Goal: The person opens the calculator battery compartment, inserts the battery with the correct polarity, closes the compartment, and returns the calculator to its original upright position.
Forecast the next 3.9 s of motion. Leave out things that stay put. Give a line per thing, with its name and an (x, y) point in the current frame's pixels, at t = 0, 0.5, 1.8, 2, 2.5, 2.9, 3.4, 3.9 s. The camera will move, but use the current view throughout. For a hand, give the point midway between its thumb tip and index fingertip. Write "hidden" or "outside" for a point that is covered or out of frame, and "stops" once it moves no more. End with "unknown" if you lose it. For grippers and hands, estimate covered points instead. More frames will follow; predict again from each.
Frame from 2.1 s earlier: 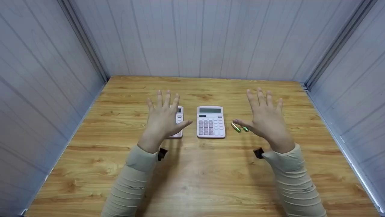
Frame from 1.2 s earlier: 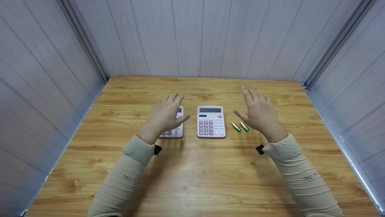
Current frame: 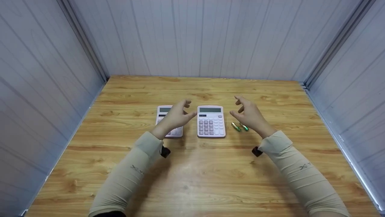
pink calculator: (211, 122) (211, 122) (211, 121) (211, 121) (212, 121) (211, 116) (211, 109) (213, 108)
left hand: (192, 105) (195, 109) (197, 123) (197, 123) (196, 122) (197, 117) (195, 110) (196, 107)
right hand: (230, 103) (227, 108) (222, 120) (222, 120) (223, 120) (223, 115) (224, 109) (225, 108)

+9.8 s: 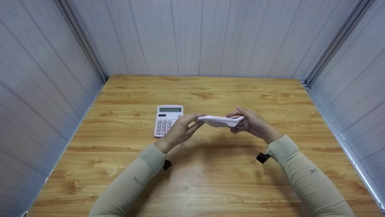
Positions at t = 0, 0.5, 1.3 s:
pink calculator: (220, 121) (214, 115) (212, 113)
left hand: (204, 119) (200, 116) (199, 113)

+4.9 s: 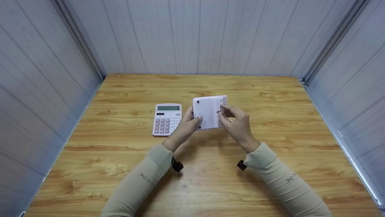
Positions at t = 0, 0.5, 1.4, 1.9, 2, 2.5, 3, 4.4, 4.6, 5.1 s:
pink battery cover: (223, 111) hidden hidden (225, 136) (225, 136) (224, 137) (228, 138) stops
left hand: (199, 109) (194, 108) (192, 108) stops
right hand: (218, 109) (225, 110) (225, 128) (223, 137) (223, 138) (223, 139) (225, 132) (232, 121) (231, 124) (229, 122)

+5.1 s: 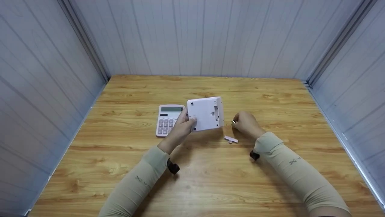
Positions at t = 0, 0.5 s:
green and gold battery: (233, 122) (234, 112)
right hand: (232, 123) (231, 112)

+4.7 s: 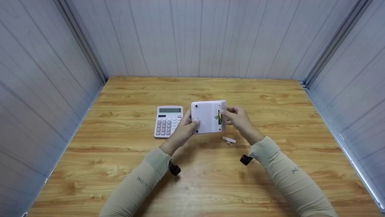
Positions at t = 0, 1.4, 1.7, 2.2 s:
right hand: (220, 109) (227, 114) (229, 119) (228, 130)

